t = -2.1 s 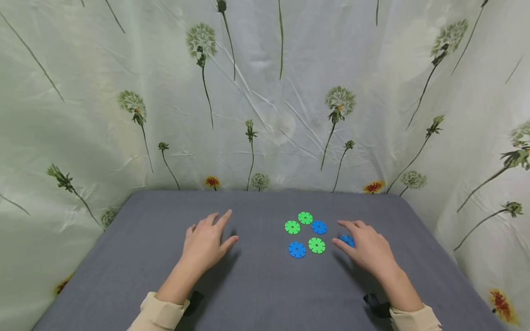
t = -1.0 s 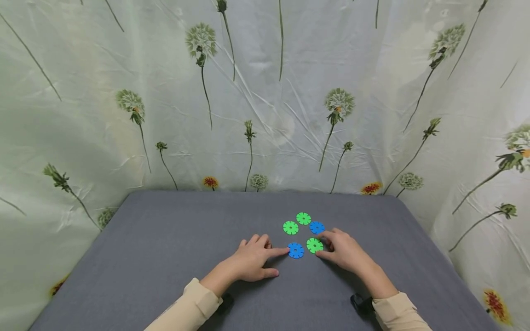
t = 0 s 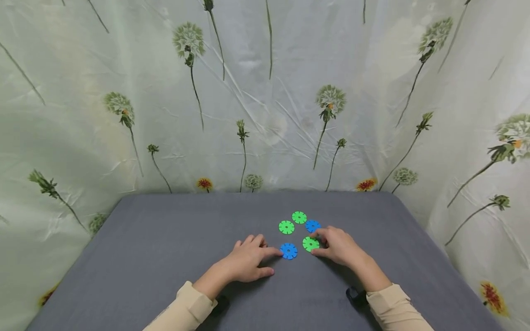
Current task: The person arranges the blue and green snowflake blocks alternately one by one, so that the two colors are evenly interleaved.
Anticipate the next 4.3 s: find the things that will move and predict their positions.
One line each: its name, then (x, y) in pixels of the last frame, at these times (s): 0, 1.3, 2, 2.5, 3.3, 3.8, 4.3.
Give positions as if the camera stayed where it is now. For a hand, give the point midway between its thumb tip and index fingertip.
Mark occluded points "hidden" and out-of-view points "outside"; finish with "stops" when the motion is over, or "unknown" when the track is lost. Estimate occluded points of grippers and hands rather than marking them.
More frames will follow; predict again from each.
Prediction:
left hand: (277, 267) (287, 253) (287, 254) (287, 254) (285, 255) (282, 257) (289, 259)

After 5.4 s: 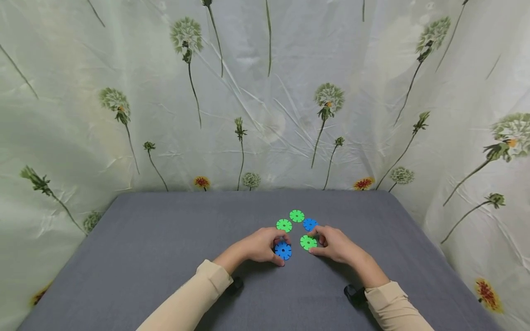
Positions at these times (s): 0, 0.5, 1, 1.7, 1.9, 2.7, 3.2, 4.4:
blue snowflake block: (283, 251) (283, 251) (257, 230) (215, 209) (212, 210) stops
left hand: (285, 257) (285, 258) (259, 235) (217, 212) (213, 212) stops

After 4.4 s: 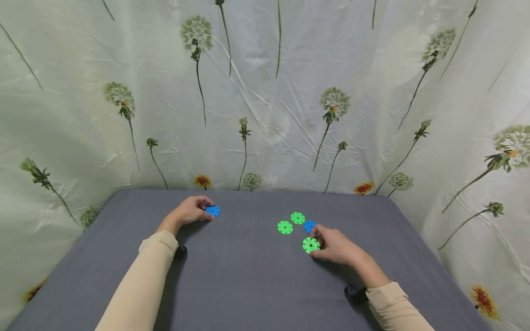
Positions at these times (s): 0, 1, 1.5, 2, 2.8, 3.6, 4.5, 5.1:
green snowflake block: (311, 246) (310, 249) (301, 234) (272, 218) (240, 214) (237, 213) stops
right hand: (308, 250) (308, 254) (299, 239) (269, 222) (236, 216) (232, 214) stops

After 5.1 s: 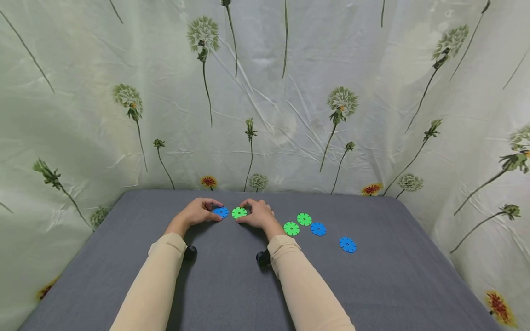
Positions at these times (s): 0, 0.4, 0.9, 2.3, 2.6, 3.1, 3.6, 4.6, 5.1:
right hand: (235, 214) (235, 214) (234, 215) (305, 222) (314, 229) (316, 232) stops

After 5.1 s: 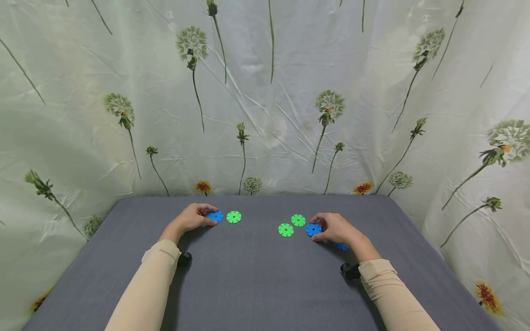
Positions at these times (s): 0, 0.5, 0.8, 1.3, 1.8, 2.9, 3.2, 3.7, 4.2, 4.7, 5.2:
blue snowflake block: (314, 230) (314, 230) (314, 229) (308, 221) (288, 212) (260, 215) (257, 216) stops
left hand: (214, 219) (216, 217) (221, 214) (232, 214) (234, 217) stops
right hand: (310, 234) (310, 234) (310, 234) (304, 224) (283, 216) (254, 218) (251, 218) (249, 218) (248, 218) (249, 219) (265, 225)

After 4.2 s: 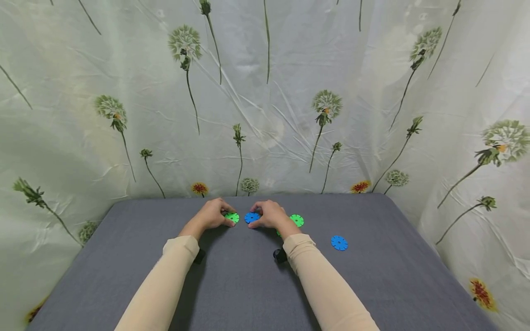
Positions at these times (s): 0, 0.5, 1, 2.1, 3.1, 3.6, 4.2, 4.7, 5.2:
left hand: (233, 220) (232, 220) (233, 220) (245, 217) (251, 219) stops
right hand: (246, 220) (247, 220) (263, 226) (290, 220) (293, 222) stops

